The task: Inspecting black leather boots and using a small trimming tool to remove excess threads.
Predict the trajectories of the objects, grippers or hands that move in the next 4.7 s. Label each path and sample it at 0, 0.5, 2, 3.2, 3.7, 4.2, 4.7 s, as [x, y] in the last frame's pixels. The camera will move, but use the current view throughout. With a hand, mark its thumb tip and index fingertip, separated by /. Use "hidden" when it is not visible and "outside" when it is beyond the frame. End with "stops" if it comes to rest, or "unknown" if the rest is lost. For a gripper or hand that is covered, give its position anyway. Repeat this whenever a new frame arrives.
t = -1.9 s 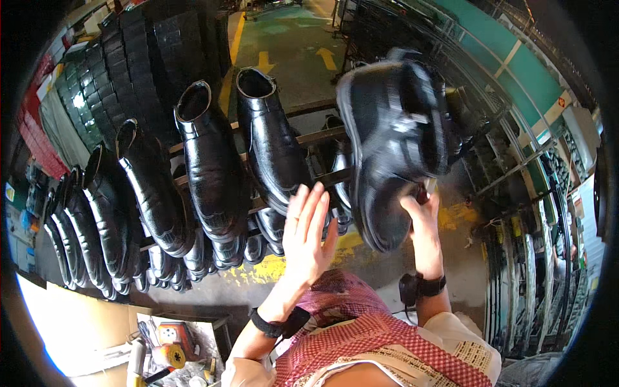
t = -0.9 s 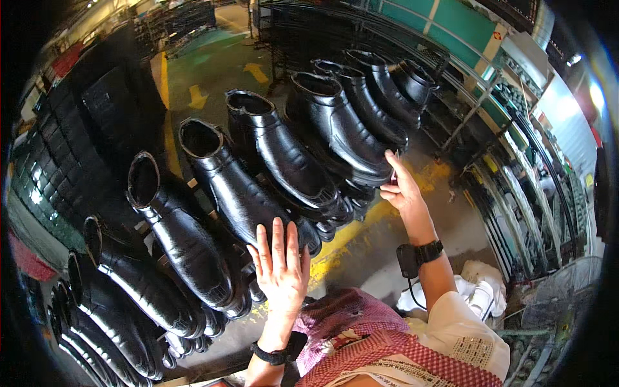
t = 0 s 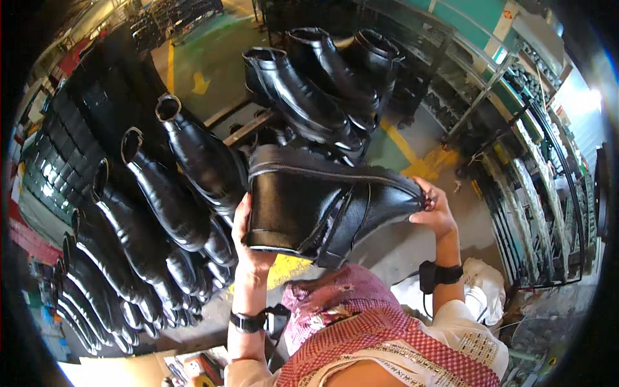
black leather ankle boot: [327, 203] [347, 173] [296, 152] [268, 81] stops
black leather ankle boot: [300, 99] [300, 99] [300, 99] [297, 109] [315, 118] [317, 137] [310, 137]
small metal thread snips: [399, 181] [430, 194] [379, 132] [365, 141] [386, 180] [398, 168] [411, 156]
left hand: [235, 199]/[263, 187] [284, 204]/[301, 183] [312, 194]/[283, 178] [285, 147]/[259, 127] [328, 135]/[284, 113] [288, 135]/[283, 127] [294, 152]/[279, 150]
right hand: [412, 221]/[409, 179] [407, 205]/[407, 170] [347, 137]/[337, 148] [338, 144]/[341, 137] [364, 177]/[373, 152] [380, 186]/[366, 177] [386, 161]/[383, 155]

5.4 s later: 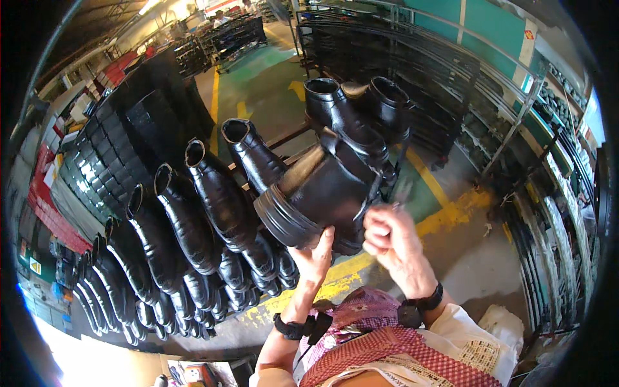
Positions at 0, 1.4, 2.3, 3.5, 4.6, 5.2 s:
black leather ankle boot: [324, 196] [327, 250] [314, 201] [303, 149] stops
black leather ankle boot: [345, 120] [345, 120] [345, 120] [346, 122] [400, 187] [428, 242]
small metal thread snips: [399, 196] [352, 219] [388, 222] hidden [482, 233] [435, 250]
left hand: [328, 228]/[301, 213] [288, 242]/[309, 226] [265, 201]/[294, 188] [294, 229]/[292, 194] [388, 220]/[388, 205] [411, 259]/[409, 253]
right hand: [373, 208]/[382, 223] [363, 228]/[374, 218] [386, 229]/[377, 208] [383, 136]/[388, 152] [455, 232]/[462, 214] [425, 254]/[428, 245]

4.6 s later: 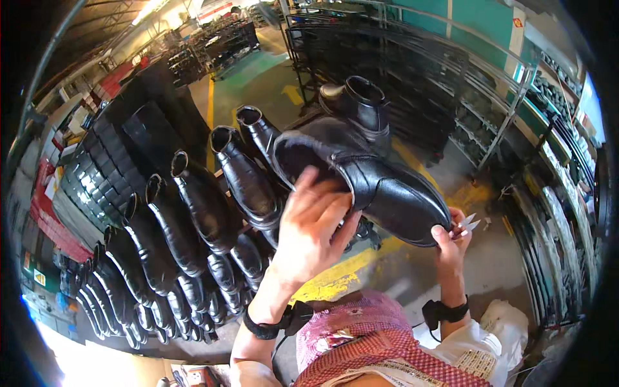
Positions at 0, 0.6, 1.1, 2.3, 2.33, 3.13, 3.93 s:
black leather ankle boot: [366, 184] [397, 238] [349, 249] [321, 285] [321, 286] [318, 286] [314, 287]
small metal thread snips: [464, 227] [412, 246] [362, 259] [355, 257] [355, 257] [362, 259] [349, 276]
left hand: [350, 216]/[348, 202] [386, 255]/[384, 250] [360, 263]/[357, 254] [346, 289]/[343, 279] [346, 289]/[344, 280] [335, 286]/[330, 279] [338, 290]/[333, 280]
right hand: [434, 227]/[442, 208] [397, 250]/[400, 241] [370, 258]/[376, 254] [345, 277]/[353, 277] [345, 277]/[354, 277] [352, 265]/[351, 270] [347, 286]/[350, 271]

